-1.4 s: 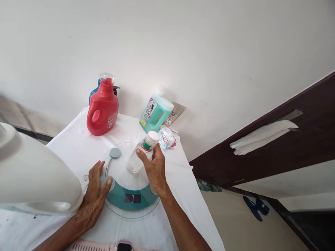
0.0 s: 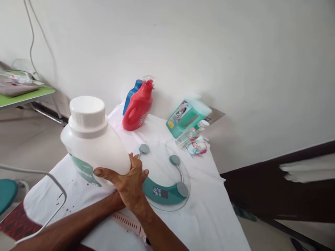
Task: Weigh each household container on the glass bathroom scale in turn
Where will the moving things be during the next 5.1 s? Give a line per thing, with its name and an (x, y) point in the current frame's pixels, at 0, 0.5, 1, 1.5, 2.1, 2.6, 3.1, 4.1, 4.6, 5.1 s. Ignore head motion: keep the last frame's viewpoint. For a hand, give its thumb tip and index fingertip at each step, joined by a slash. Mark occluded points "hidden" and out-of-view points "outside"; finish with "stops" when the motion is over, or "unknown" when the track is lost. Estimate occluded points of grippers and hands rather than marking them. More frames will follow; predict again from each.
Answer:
white detergent jug with green label: (95, 148) (175, 117) (194, 149) (197, 141) (197, 141) (197, 141) (193, 142) (223, 150) (225, 148) (225, 148)
right hand: (94, 171)/(105, 159) (168, 137)/(182, 157) (197, 153)/(206, 168) (227, 172)/(212, 177) (227, 189)/(207, 193) (212, 173)/(205, 166) (212, 144)/(210, 155) (240, 149)/(238, 159) (148, 115)/(152, 114) unknown

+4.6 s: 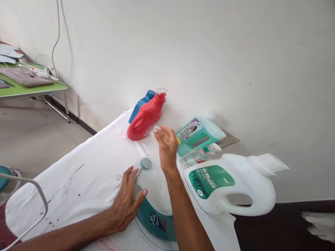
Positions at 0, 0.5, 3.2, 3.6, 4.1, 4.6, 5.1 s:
red OMO detergent jug: (147, 119) hidden (191, 171) (190, 173) (194, 176) outside outside
left hand: (142, 189)/(137, 170) (140, 190)/(138, 170) (142, 171)/(136, 159) (145, 177)/(137, 160) (144, 182)/(137, 161) stops

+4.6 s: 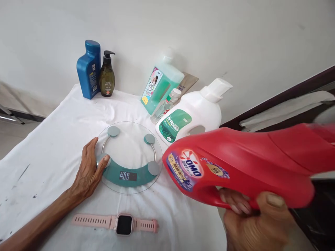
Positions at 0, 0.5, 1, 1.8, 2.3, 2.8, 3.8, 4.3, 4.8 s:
red OMO detergent jug: (243, 167) (220, 163) (216, 164) stops
dark olive pump bottle: (107, 77) (107, 77) (107, 77) (107, 82) (136, 136) (143, 142) (146, 140) (146, 140) (138, 119)
right hand: (250, 181)/(254, 209) (224, 172)/(223, 192) (182, 135)/(193, 128) (102, 63)/(108, 63) (125, 110)/(134, 110) (139, 126)/(146, 122) (163, 173)/(165, 170) (140, 167)/(165, 140) (131, 108)/(150, 100)

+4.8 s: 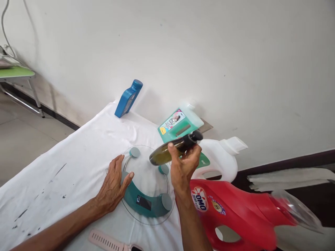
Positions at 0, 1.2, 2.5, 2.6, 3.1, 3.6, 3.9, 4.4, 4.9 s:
dark olive pump bottle: (170, 151) (168, 125) stops
blue shampoo bottle: (128, 99) (128, 99) (173, 160) (171, 163) (177, 161) (177, 161) (177, 161) (177, 161) (185, 150)
right hand: (171, 142)/(185, 139) (127, 94)/(143, 94) (176, 165)/(183, 163) (175, 169)/(180, 165) (207, 206)/(206, 199) (221, 234)/(197, 230) (217, 232)/(196, 232) (171, 185)/(199, 172) (190, 150)/(199, 145)

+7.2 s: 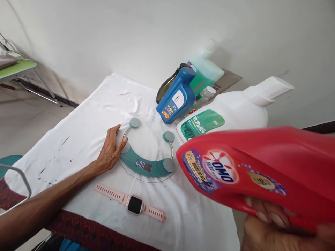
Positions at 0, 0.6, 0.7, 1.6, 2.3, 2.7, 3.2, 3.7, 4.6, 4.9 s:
white detergent jug with green label: (230, 115) (230, 115) (230, 115) (230, 115) (230, 115) (230, 115) (230, 115) (230, 115) (223, 122) (253, 127)
red OMO detergent jug: (267, 174) (193, 113) (194, 113) (190, 112) (190, 114) (185, 112) hidden hidden (132, 62) (132, 62)
right hand: (314, 199)/(290, 225) (190, 121)/(195, 142) (191, 123)/(193, 143) (216, 164)/(197, 167) (199, 140)/(198, 135) (182, 107)/(192, 128) unknown

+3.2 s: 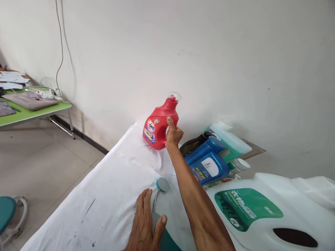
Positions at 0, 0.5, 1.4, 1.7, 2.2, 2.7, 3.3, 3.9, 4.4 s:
white detergent jug with green label: (272, 213) (272, 213) (283, 217) outside (267, 223) (245, 206) (249, 203) (249, 203) (243, 211)
left hand: (159, 215)/(150, 192) (158, 214)/(150, 190) (166, 217)/(153, 192) (167, 217)/(153, 193) (167, 219)/(154, 194) (168, 221)/(156, 194) (169, 221)/(157, 195) (169, 220)/(158, 196) (164, 219)/(155, 194)

